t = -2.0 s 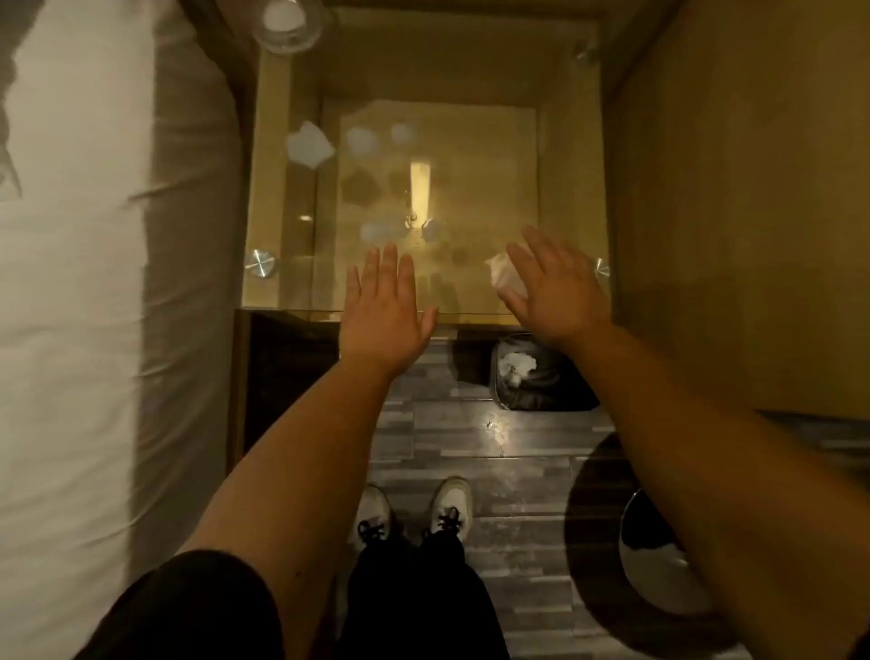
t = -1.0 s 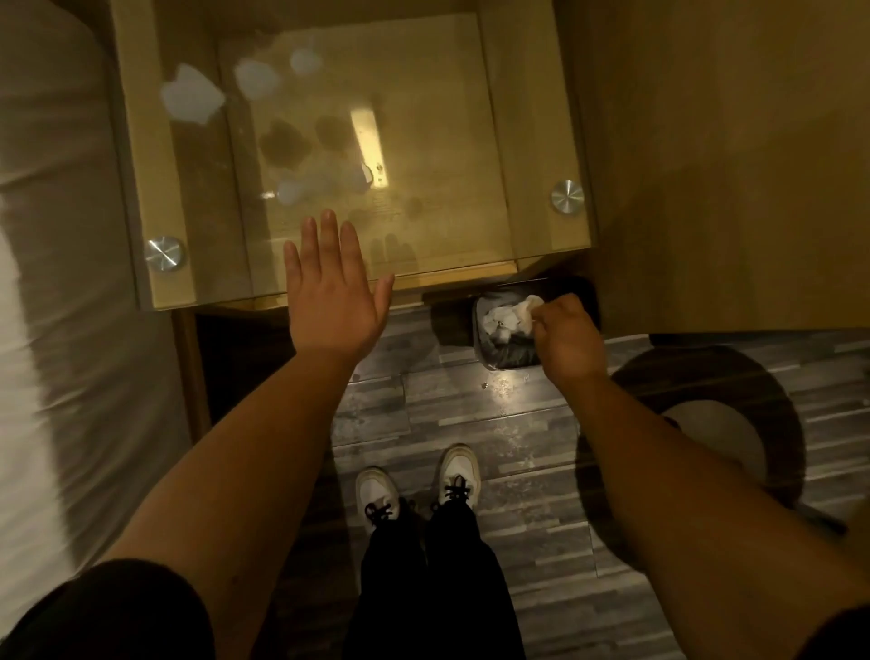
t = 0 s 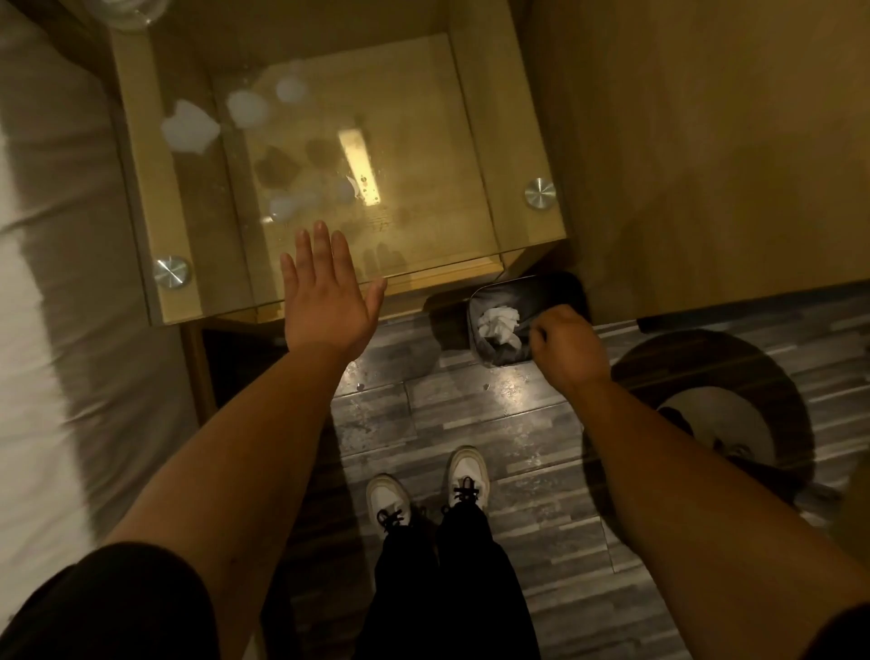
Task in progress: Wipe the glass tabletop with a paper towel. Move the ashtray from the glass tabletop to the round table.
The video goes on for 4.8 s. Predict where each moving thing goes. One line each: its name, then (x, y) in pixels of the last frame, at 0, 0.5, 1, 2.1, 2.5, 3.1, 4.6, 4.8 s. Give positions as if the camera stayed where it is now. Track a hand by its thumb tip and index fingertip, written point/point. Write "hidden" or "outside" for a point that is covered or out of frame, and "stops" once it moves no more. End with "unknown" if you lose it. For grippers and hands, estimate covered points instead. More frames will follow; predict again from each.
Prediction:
round glass ashtray: (129, 5) (129, 5) (129, 5) (129, 5) (129, 5) outside outside outside
left hand: (378, 275)/(332, 235) (437, 272)/(396, 191) (302, 252)/(191, 103) outside (122, 23)/outside (136, 24)/outside unknown
right hand: (539, 325)/(537, 333) (532, 290)/(560, 233) (485, 230)/(556, 81) outside (148, 25)/outside (149, 37)/outside outside outside

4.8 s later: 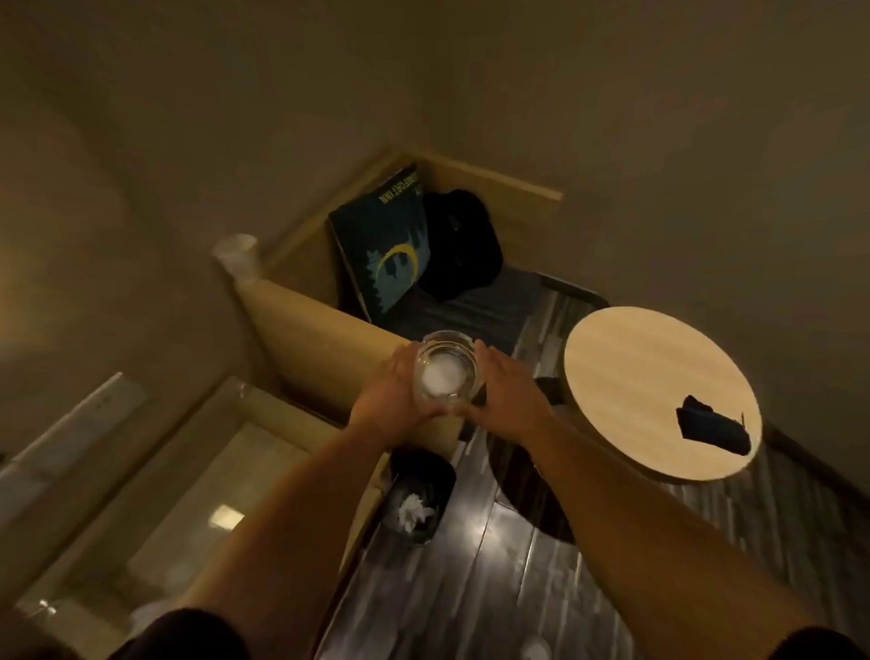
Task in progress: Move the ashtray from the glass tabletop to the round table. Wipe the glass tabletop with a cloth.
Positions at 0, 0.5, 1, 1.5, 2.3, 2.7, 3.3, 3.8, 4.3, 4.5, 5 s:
round glass ashtray: (444, 369) (636, 371) (692, 359) (656, 349) (644, 355) stops
dark blue cloth: (712, 426) (712, 426) (712, 426) (712, 426) (712, 426) (712, 426) (712, 426) (712, 426) (708, 423) (703, 424) (666, 464)
left hand: (459, 404)/(421, 342) (642, 403)/(605, 341) (693, 384)/(665, 332) (657, 367)/(639, 328) (638, 372)/(625, 341) (636, 375)/(625, 342) (637, 368)/(623, 332) (653, 403)/(635, 382) (739, 451)/(731, 420) (736, 461)/(721, 423) (682, 483)/(683, 461)
right hand: (445, 403)/(478, 339) (640, 400)/(662, 346) (693, 381)/(714, 343) (655, 367)/(677, 341) (644, 367)/(662, 347) (643, 368)/(663, 348) (660, 369)/(678, 343) (712, 406)/(716, 389) (760, 463)/(762, 448) (756, 462)/(757, 447) (741, 441)/(741, 424)

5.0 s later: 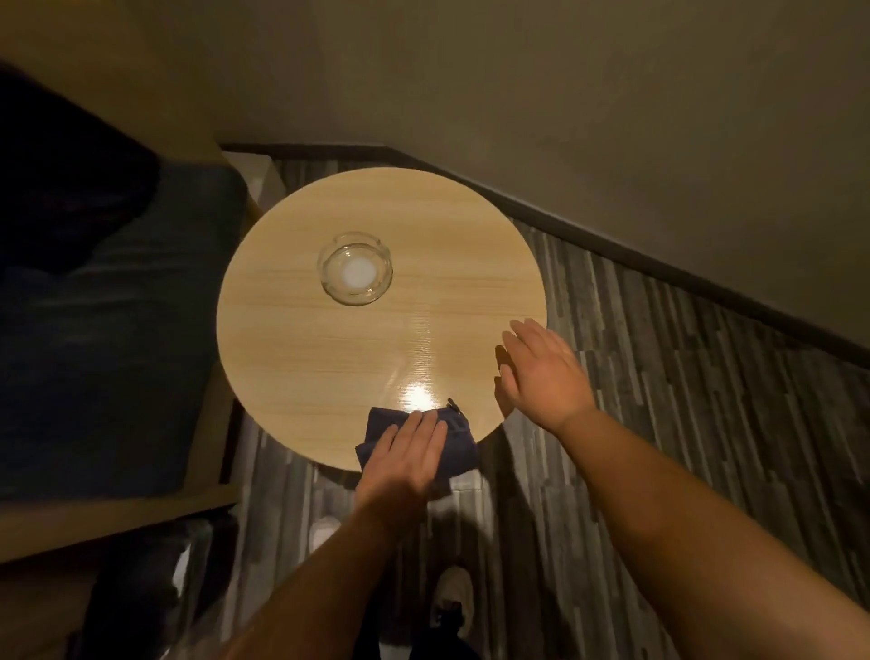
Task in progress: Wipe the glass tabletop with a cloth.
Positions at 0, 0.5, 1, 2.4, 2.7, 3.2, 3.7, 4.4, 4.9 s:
dark blue cloth: (417, 441) outside outside outside outside outside outside outside outside
left hand: (434, 472)/(435, 432) (202, 632)/(212, 564) outside outside outside outside outside outside outside
right hand: (506, 369)/(508, 334) (259, 471)/(254, 426) outside outside outside outside outside outside outside

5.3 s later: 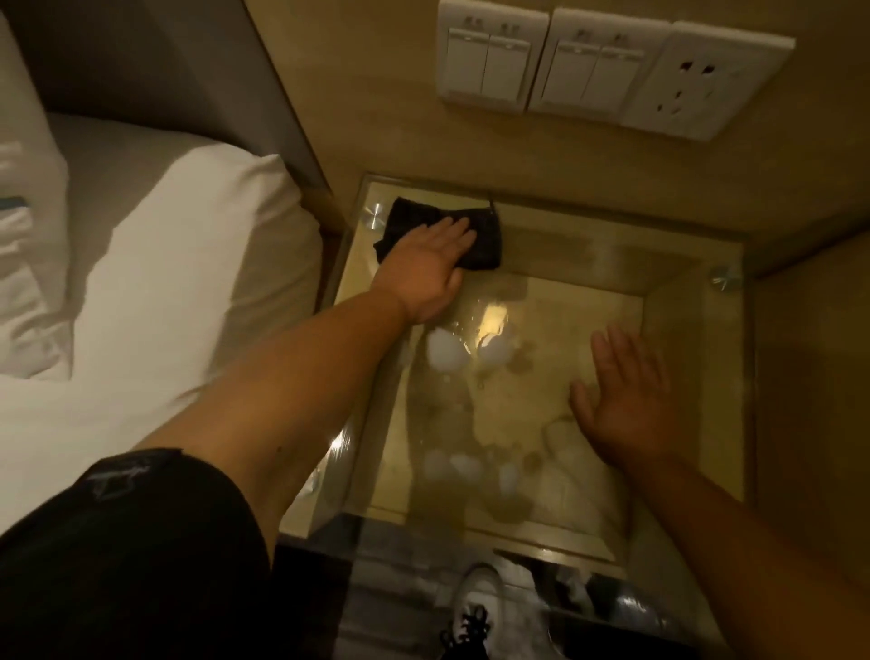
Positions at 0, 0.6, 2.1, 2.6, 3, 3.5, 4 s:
dark blue cloth: (440, 235) (413, 531) (491, 473) (480, 598) (536, 477) (594, 234) (551, 472)
left hand: (459, 269)/(470, 229) (436, 596)/(444, 529) (511, 534)/(526, 468) outside/(516, 620) (512, 446)/(540, 457) (618, 269)/(622, 228) (570, 534)/(582, 474)
right hand: (575, 379)/(598, 337) (573, 376)/(596, 331) (595, 379)/(601, 336) (643, 421)/(660, 383) (663, 451)/(680, 410) (660, 458)/(676, 411) (671, 456)/(677, 414)

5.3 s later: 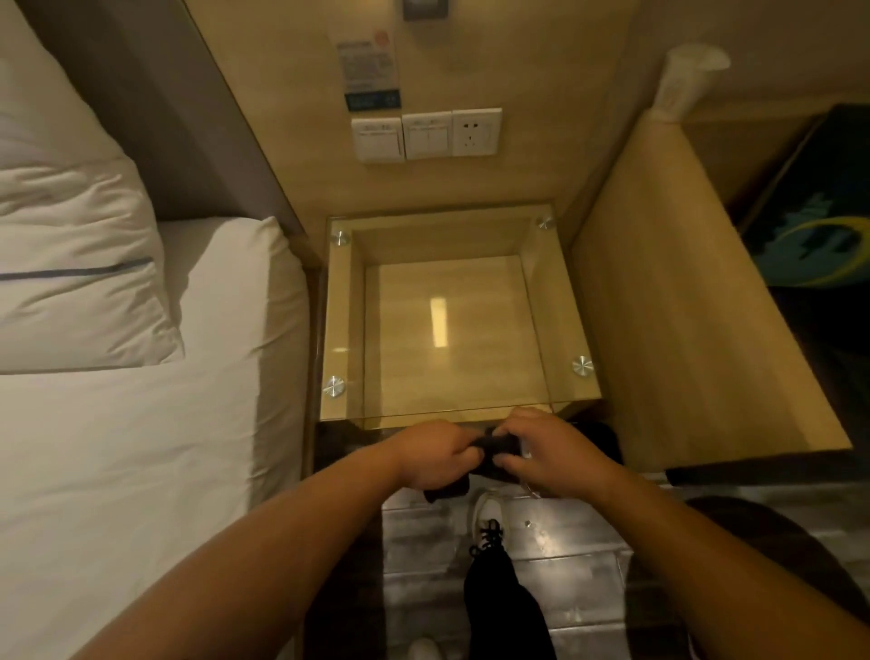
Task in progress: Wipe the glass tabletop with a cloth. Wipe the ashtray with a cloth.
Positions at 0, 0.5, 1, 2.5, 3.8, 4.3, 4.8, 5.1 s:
dark blue cloth: (485, 457) (550, 544) outside outside outside outside outside outside
left hand: (479, 449)/(479, 447) (507, 558)/(532, 534) (759, 641)/(786, 630) outside outside outside outside outside
right hand: (496, 459)/(489, 440) (576, 560)/(576, 547) outside outside outside outside outside outside

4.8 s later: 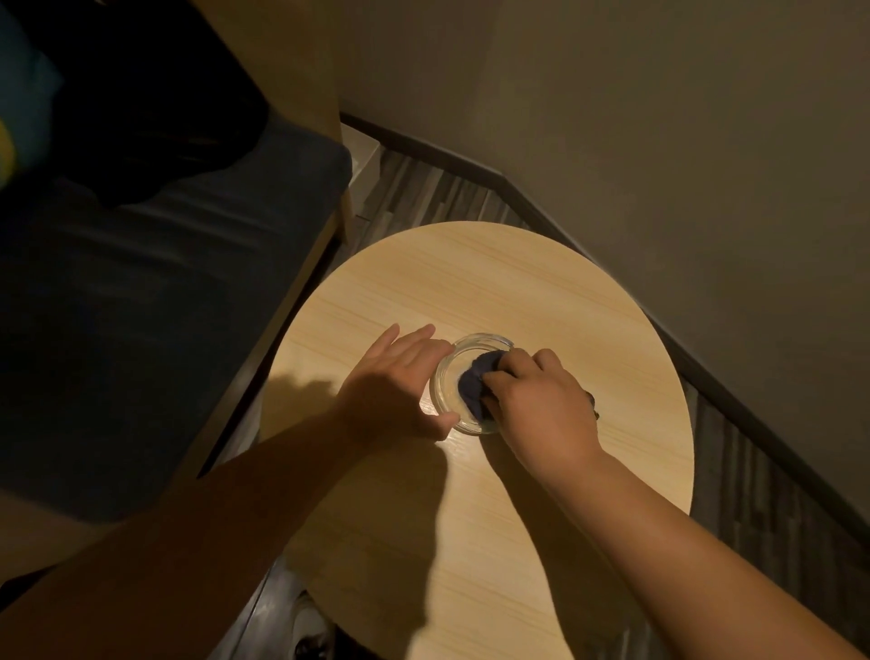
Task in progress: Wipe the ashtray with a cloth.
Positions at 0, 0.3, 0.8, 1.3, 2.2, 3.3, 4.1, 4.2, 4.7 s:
round glass ashtray: (477, 384) (477, 381) (473, 377) (476, 376) (476, 372) (478, 368) (479, 365) (478, 364) (486, 372)
dark blue cloth: (483, 385) (462, 386) (467, 362) (487, 385) (468, 389) (486, 379) (485, 366) (531, 374) (527, 365)
left hand: (450, 408)/(445, 351) (449, 401)/(448, 350) (446, 398)/(442, 345) (448, 401)/(442, 347) (452, 397)/(444, 347) (455, 398)/(443, 344) (454, 404)/(438, 341) (457, 402)/(436, 348) (483, 412)/(445, 379)
right hand: (500, 398)/(489, 387) (479, 403)/(468, 386) (480, 375)/(482, 360) (507, 403)/(504, 391) (478, 400)/(471, 385) (501, 382)/(501, 377) (501, 357)/(505, 360) (525, 346)/(526, 360) (524, 352)/(533, 351)

